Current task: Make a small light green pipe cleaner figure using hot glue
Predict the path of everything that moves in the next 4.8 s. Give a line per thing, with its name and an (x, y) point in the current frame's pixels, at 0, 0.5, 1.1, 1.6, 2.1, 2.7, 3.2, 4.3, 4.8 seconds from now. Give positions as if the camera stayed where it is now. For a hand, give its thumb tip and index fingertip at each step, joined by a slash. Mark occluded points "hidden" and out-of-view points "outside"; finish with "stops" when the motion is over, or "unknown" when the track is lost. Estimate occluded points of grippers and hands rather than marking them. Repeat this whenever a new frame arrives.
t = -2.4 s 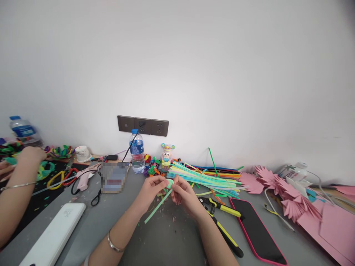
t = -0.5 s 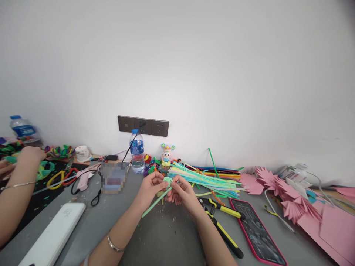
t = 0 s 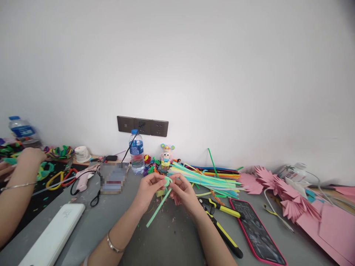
light green pipe cleaner with coiled end: (167, 188) (165, 188) (165, 188) (165, 187) (166, 187) (169, 183) (169, 189) (171, 180) (185, 169)
left hand: (167, 180)/(165, 180) (166, 179)/(164, 179) (168, 182)/(166, 181) (168, 181)/(168, 181) (168, 180)/(167, 181) (171, 188)/(171, 179) (173, 196)/(174, 185) (168, 188)/(170, 178) (166, 191)/(169, 186)
right hand: (171, 182)/(171, 180) (169, 183)/(170, 185) (168, 183)/(170, 187) (167, 185)/(171, 190) (169, 185)/(172, 189) (173, 184)/(176, 189) (173, 190)/(172, 192) (178, 178)/(180, 186) (189, 172)/(190, 177)

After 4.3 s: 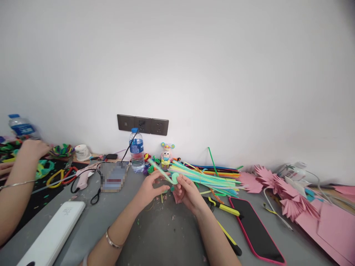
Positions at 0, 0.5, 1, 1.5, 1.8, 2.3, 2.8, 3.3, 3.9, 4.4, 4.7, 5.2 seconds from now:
light green pipe cleaner with coiled end: (171, 179) (185, 167) (189, 172) (192, 172) (190, 169) (189, 168) (192, 173) (185, 173) (172, 178) (168, 180) (167, 180) (172, 183)
small yellow-green coiled pipe cleaner cylinder: hidden (161, 189) (162, 187) (165, 180) (165, 180) (166, 184) (168, 194) stops
left hand: (168, 186)/(170, 177) (166, 189)/(168, 185) (162, 189)/(166, 181) (167, 178)/(165, 172) (169, 182)/(166, 174) (170, 186)/(169, 178) (172, 192)/(172, 190) (171, 188)/(172, 183) (170, 181)/(170, 183) (168, 180)/(167, 184) (170, 180)/(170, 184) (172, 185)/(172, 186)
right hand: (178, 177)/(180, 184) (189, 170)/(190, 175) (191, 173)/(195, 178) (192, 172)/(197, 170) (190, 173)/(193, 175) (185, 176)/(186, 175) (194, 178)/(191, 171) (187, 174)/(188, 168) (175, 178)/(174, 181) (173, 180)/(172, 184) (171, 180)/(172, 185) (175, 180)/(175, 184)

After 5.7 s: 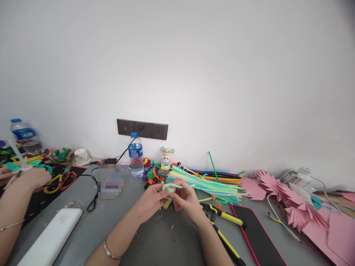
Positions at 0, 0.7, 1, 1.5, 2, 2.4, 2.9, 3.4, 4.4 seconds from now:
light green pipe cleaner with coiled end: (170, 188) (172, 186) (169, 185) (170, 188) (172, 188) (173, 187) (172, 186) (170, 183) (173, 197)
left hand: (171, 190)/(174, 190) (172, 188)/(174, 192) (169, 186)/(169, 188) (169, 187)/(173, 193) (171, 189)/(174, 194) (173, 190)/(175, 193) (172, 187)/(176, 190) (170, 186)/(171, 189) (182, 210)/(184, 210)
right hand: (170, 192)/(172, 190) (172, 191)/(173, 190) (172, 187)/(174, 190) (170, 192)/(173, 190) (171, 192)/(174, 192) (172, 193)/(173, 190) (176, 189)/(176, 189) (191, 177)/(182, 168) (177, 181)/(176, 186)

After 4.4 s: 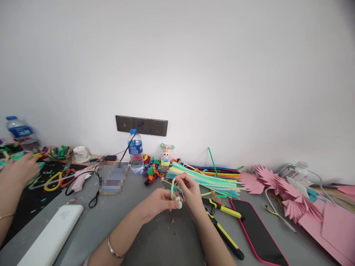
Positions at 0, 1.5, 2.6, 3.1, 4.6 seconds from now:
light green pipe cleaner with coiled end: (174, 192) (167, 172) (170, 179) (176, 188) (176, 179)
left hand: (183, 205)/(184, 205) (167, 177)/(167, 182) (168, 180)/(168, 185) (178, 196)/(178, 204) (169, 184)/(166, 189)
right hand: (177, 177)/(176, 181) (183, 175)/(179, 171) (179, 176)/(179, 180) (184, 173)/(183, 179) (186, 180)/(178, 176)

